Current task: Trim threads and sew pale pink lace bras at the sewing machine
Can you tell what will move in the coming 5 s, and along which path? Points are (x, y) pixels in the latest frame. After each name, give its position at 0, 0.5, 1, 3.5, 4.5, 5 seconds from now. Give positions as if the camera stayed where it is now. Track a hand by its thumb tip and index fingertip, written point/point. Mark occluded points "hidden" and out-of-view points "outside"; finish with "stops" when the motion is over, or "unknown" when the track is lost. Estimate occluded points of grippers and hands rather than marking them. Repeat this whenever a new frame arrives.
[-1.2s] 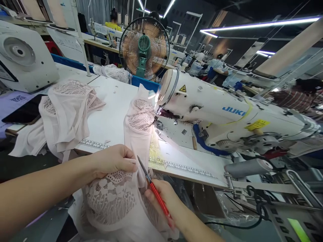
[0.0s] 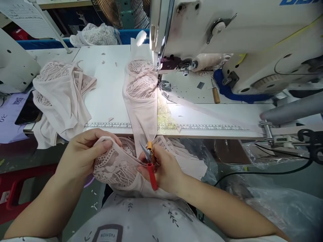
red and orange scissors: (150, 162) (139, 163) (142, 160) (194, 149) (188, 155) (217, 176)
pale pink lace bra piece: (126, 173) (128, 170) (131, 168) (137, 168) (135, 172) (144, 176)
left hand: (114, 141)/(113, 143) (123, 134)/(121, 137) (121, 134)/(120, 133) unknown
right hand: (140, 168)/(146, 162) (147, 165)/(154, 168) (145, 165)/(155, 167) (181, 153)/(186, 155) (173, 158)/(183, 160) (189, 167)/(196, 167)

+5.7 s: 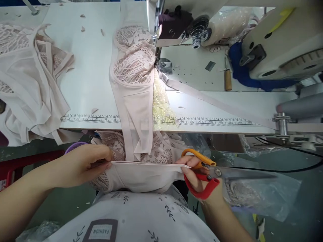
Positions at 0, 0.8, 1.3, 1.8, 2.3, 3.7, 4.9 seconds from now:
red and orange scissors: (215, 173) (197, 163) (198, 159) (209, 163) (185, 168) (196, 169) outside
pale pink lace bra piece: (134, 176) (142, 172) (143, 171) (146, 173) (140, 167) (137, 167) (126, 183)
left hand: (108, 160)/(104, 168) (150, 158)/(154, 158) (176, 157)/(164, 164) (183, 157)/(175, 162) (173, 151)/(169, 159) (171, 153)/(165, 160) (77, 180)/(80, 179)
right hand: (181, 165)/(187, 166) (178, 162)/(182, 157) (181, 163)/(187, 155) (195, 173)/(202, 163) (182, 174)/(191, 172) (185, 178)/(207, 179) outside

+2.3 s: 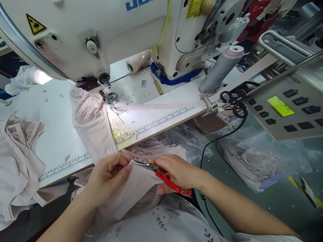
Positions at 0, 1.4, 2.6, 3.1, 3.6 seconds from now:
red and orange scissors: (159, 173) (163, 170) outside (193, 212) hidden
pale pink lace bra piece: (126, 192) (122, 192) (124, 216) outside (102, 219)
left hand: (128, 165)/(126, 174) (127, 168)/(123, 177) (70, 236)/(77, 235) unknown
right hand: (160, 180)/(163, 174) (157, 183)/(173, 174) outside (166, 234)/(170, 218) unknown

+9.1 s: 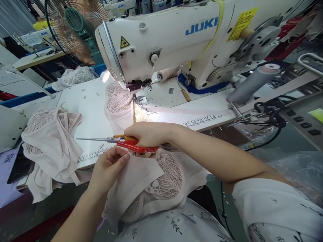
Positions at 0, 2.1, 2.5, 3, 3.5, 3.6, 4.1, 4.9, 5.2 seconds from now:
red and orange scissors: (119, 141) hidden (161, 167) (194, 141) (166, 180) (155, 186) (162, 176) (153, 153) (143, 146)
pale pink lace bra piece: (132, 180) (120, 196) (149, 209) (143, 192) (141, 206) (139, 210) (130, 202) (139, 219) (140, 218)
left hand: (127, 154)/(125, 157) (117, 166)/(122, 171) (144, 183)/(145, 176) (119, 182)/(122, 180) (133, 186)/(139, 189) (137, 188)/(142, 193) (95, 191)/(105, 177) (129, 171)/(125, 158) (131, 170)/(126, 160)

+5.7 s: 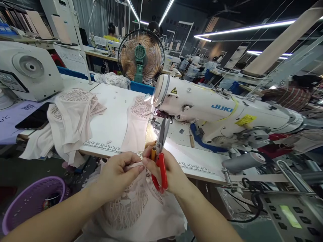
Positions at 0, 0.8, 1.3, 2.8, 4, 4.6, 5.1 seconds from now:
red and orange scissors: (159, 153) (148, 204) (165, 188) (155, 188) (191, 225) (205, 233) (183, 214)
pale pink lace bra piece: (136, 205) (128, 195) (131, 196) (123, 206) (111, 207) (137, 235) (148, 231)
left hand: (144, 165)/(141, 170) (131, 163)/(126, 161) (139, 160)/(134, 163) (138, 169)/(128, 173) unknown
right hand: (142, 161)/(146, 160) (141, 209)/(150, 211) (152, 196)/(160, 196) (146, 194)/(159, 196) (177, 217)/(184, 224) (186, 238)/(188, 229) (177, 221)/(181, 212)

